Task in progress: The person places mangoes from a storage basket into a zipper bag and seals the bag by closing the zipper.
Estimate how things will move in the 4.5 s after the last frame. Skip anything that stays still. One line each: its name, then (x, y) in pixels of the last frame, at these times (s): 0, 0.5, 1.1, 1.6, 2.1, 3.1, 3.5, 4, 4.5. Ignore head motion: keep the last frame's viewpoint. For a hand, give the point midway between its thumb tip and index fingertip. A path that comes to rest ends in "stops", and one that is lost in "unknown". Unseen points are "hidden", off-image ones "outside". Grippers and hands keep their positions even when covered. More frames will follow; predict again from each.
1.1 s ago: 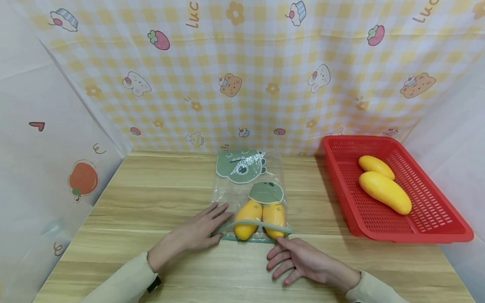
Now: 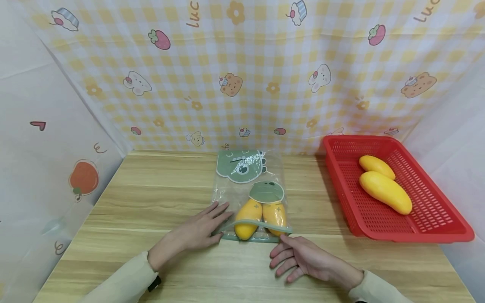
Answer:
right hand: (274, 249) (281, 250) (295, 240) (305, 231) (311, 224) (334, 198) (354, 182) (368, 175) (371, 173)

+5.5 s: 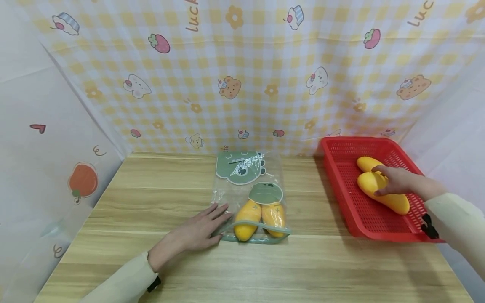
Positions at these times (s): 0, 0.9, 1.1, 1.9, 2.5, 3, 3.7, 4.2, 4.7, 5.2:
large yellow mango: (383, 193) (383, 195) (382, 193) (385, 182) (389, 180) (387, 179) (386, 175) (374, 168) (360, 166) (346, 168)
right hand: (373, 185) (374, 189) (372, 187) (380, 179) (386, 177) (386, 176) (387, 168) (377, 164) (362, 162) (345, 164)

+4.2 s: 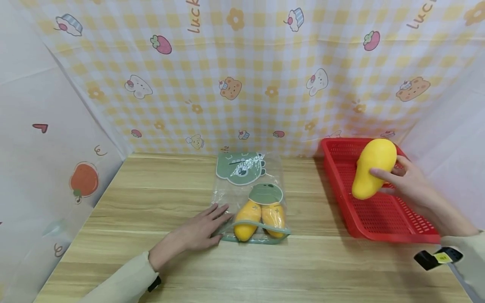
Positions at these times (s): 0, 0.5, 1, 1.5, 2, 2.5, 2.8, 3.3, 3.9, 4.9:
large yellow mango: (374, 168) (359, 167) (345, 169) (334, 175) (320, 187) (308, 198) (300, 204) (287, 221) (274, 239) (263, 259)
right hand: (376, 165) (361, 163) (345, 165) (333, 170) (318, 180) (304, 193) (297, 202) (283, 221) (271, 238) (258, 258)

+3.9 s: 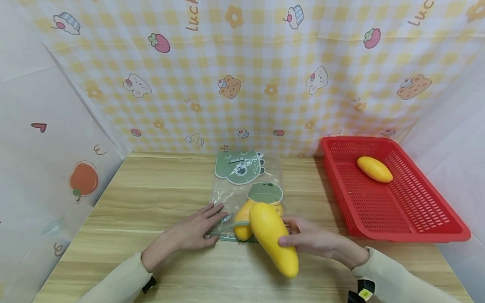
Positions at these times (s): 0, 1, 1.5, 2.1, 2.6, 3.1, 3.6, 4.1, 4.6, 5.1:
large yellow mango: (274, 238) (262, 259) (259, 266) (260, 268) (258, 269) (257, 269) (256, 268) (255, 261) (254, 258) (252, 256)
right hand: (270, 238) (257, 257) (256, 267) (256, 269) (254, 275) (256, 277) (254, 274) (255, 263) stops

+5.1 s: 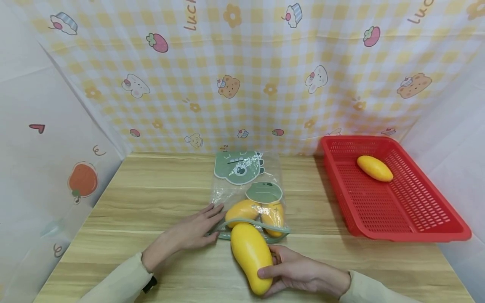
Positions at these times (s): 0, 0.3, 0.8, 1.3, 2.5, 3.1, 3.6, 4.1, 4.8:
large yellow mango: (252, 257) (252, 256) (252, 251) (251, 248) (247, 245) (245, 239) (244, 234) stops
small yellow mango: (242, 213) (243, 212) (244, 209) (244, 207) (245, 205) (245, 201) (245, 198) stops
right hand: (253, 266) (253, 263) (253, 256) (251, 254) (246, 263) (245, 261) (241, 262) (238, 268) (232, 277)

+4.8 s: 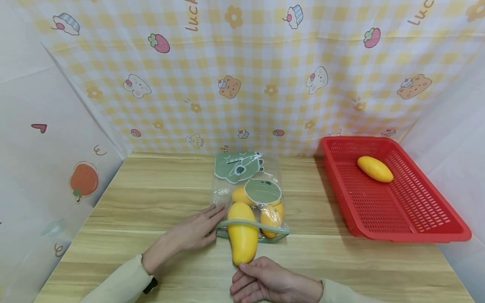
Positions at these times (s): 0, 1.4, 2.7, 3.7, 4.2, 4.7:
large yellow mango: (242, 232) (244, 230) (246, 230) (246, 222) (246, 219) (245, 217)
small yellow mango: (246, 196) (246, 195) (246, 195) (245, 189) (246, 186) (247, 185)
right hand: (232, 276) (230, 279) (244, 281) (242, 269) (241, 265) (240, 262)

